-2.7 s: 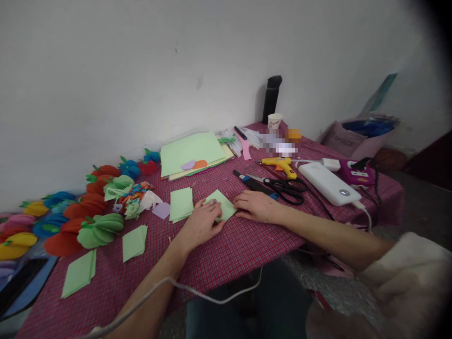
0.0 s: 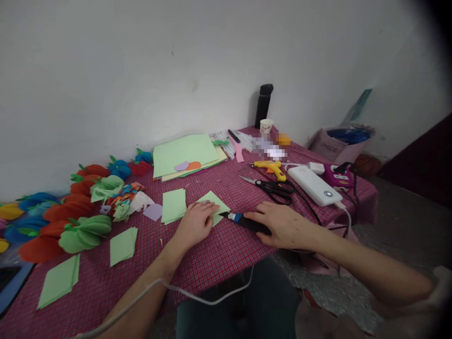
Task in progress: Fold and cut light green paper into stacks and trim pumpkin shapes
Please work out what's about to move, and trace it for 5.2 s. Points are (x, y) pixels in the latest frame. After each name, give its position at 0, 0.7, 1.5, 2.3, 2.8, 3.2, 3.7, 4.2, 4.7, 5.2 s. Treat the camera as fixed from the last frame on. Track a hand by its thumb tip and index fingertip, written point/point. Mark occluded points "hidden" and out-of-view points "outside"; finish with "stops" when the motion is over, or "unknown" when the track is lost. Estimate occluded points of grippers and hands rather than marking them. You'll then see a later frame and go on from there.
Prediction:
black and blue utility knife: (249, 223) (246, 221) (245, 219) (242, 215) (245, 215) (246, 215) (248, 214) (246, 211) (243, 208) (242, 206)
left hand: (212, 217)/(221, 207) (222, 213)/(219, 197) stops
right hand: (260, 234)/(246, 218) (249, 226)/(240, 212) (249, 224)/(239, 211) (244, 220)/(234, 207) (246, 219)/(236, 207) (247, 219)/(237, 207) (250, 219)/(240, 207) (247, 216)/(236, 204) (244, 213)/(233, 203) (242, 212)/(231, 202)

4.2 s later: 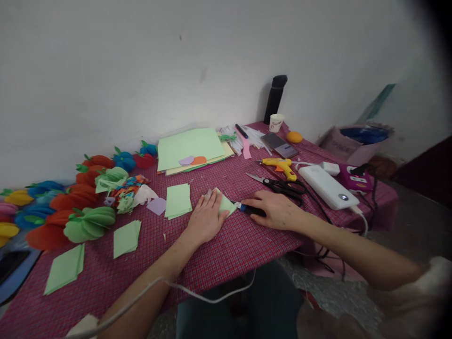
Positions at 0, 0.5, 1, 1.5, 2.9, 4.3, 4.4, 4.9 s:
black and blue utility knife: (253, 210) (250, 207) (249, 205) (248, 203) (240, 198) (243, 188) (243, 185) (252, 189)
right hand: (254, 216)/(243, 202) (251, 213)/(239, 201) (249, 211)/(237, 200) (249, 208)/(237, 197) (239, 202)/(231, 193) (246, 194)/(241, 183) (247, 191)/(242, 180) (251, 219)/(236, 215)

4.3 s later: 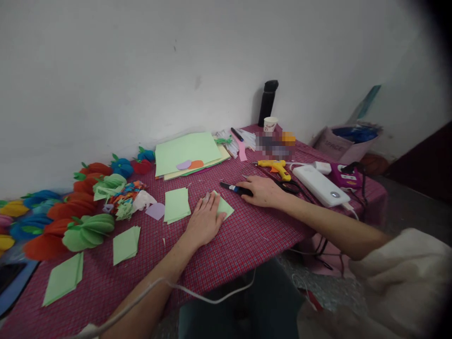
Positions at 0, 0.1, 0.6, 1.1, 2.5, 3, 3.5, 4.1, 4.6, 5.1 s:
black and blue utility knife: (240, 190) (240, 187) (249, 191) stops
light green paper piece: (222, 205) (222, 206) (222, 207) (215, 209) (197, 187) (173, 200) (177, 205) (177, 207) (177, 208) (182, 204)
stack of light green papers: (177, 204) (177, 204) (177, 204) (177, 204) (177, 204) (177, 204) (177, 204) (177, 214) (177, 213) (182, 210)
left hand: (225, 214)/(221, 196) (224, 214)/(221, 195) (223, 214)/(222, 198) (196, 202)/(201, 195) (167, 188)/(169, 187) (159, 202)/(161, 199) (171, 203)/(162, 192) (174, 206)/(162, 186) (169, 203)/(168, 187) (155, 197)/(144, 181)
right hand: (243, 196)/(238, 185) (243, 193)/(239, 182) (248, 220)/(234, 217) (219, 190)/(216, 189) (204, 184)/(211, 188) (181, 196)/(187, 200) (177, 200)/(179, 187) (180, 210)/(179, 196) (182, 205)/(176, 190) (189, 199)/(187, 199)

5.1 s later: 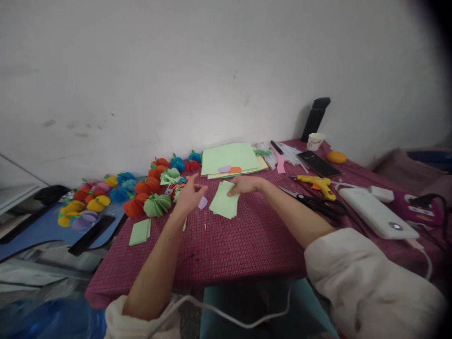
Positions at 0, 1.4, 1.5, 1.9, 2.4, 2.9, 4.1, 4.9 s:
light green paper piece: (225, 199) (232, 211) (232, 210) (232, 210) (232, 210) (232, 210) (232, 196) (233, 202)
stack of light green papers: (224, 203) (233, 209) (233, 208) (232, 212) stops
left hand: (206, 188)/(199, 175) (223, 209)/(224, 202) (223, 209)/(224, 203) (224, 209)/(224, 203) (223, 205)/(223, 200) (223, 207)/(223, 204) (217, 193)/(222, 202) (229, 201)/(232, 204)
right hand: (230, 196)/(227, 196) (239, 201)/(238, 202) (240, 201)/(239, 200) (239, 198)/(240, 199) (243, 193)/(242, 195) (243, 202)/(243, 203) (239, 192)/(242, 198) (239, 198)/(237, 204)

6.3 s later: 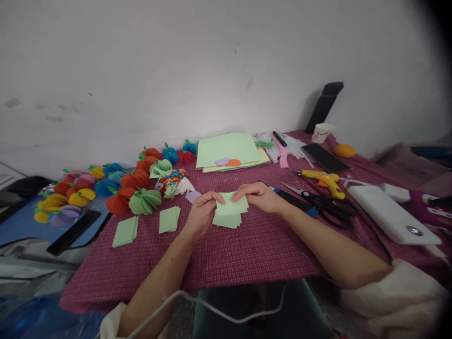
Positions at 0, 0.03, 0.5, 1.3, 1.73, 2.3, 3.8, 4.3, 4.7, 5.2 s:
light green paper piece: (231, 203) (231, 204) (232, 204) (230, 207) (228, 207) (225, 205) (241, 195) (234, 214) (232, 215) (225, 209)
left hand: (220, 202)/(223, 203) (219, 203)/(223, 203) (218, 204)/(224, 204) (227, 199)/(228, 201) (225, 198)/(225, 201) (222, 197)/(222, 199) (207, 188)/(209, 193) (230, 202)/(230, 207) (231, 204)/(229, 209) (222, 200)/(221, 206)
right hand: (243, 199)/(234, 202) (243, 199)/(233, 202) (243, 199)/(232, 202) (246, 205)/(229, 206) (242, 199)/(232, 197) (236, 206)/(240, 212) (242, 187)/(244, 192) (233, 203)/(236, 207) (234, 205)/(238, 209) (241, 189)/(241, 195)

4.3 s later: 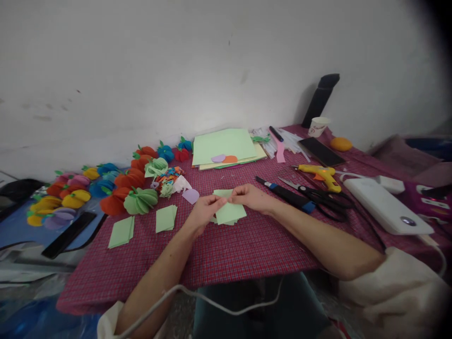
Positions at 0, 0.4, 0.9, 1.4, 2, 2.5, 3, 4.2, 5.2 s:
light green paper piece: (230, 211) (229, 212) (222, 207) (230, 204) (223, 192) (221, 200) (224, 205) (228, 216) (233, 222)
left hand: (226, 199)/(227, 205) (227, 201)/(226, 207) (218, 197)/(217, 203) (215, 192)/(214, 201) (219, 196)/(219, 201) (218, 194)/(221, 195) (219, 195)/(221, 204) (227, 203)/(228, 208) (223, 214)/(222, 220)
right hand: (230, 200)/(232, 204) (230, 202)/(235, 206) (237, 185)/(238, 192) (234, 195)/(237, 200) (233, 198)/(235, 204) (232, 209)/(235, 213) (233, 202)/(233, 208) (233, 202)/(235, 207) (241, 205)/(242, 208)

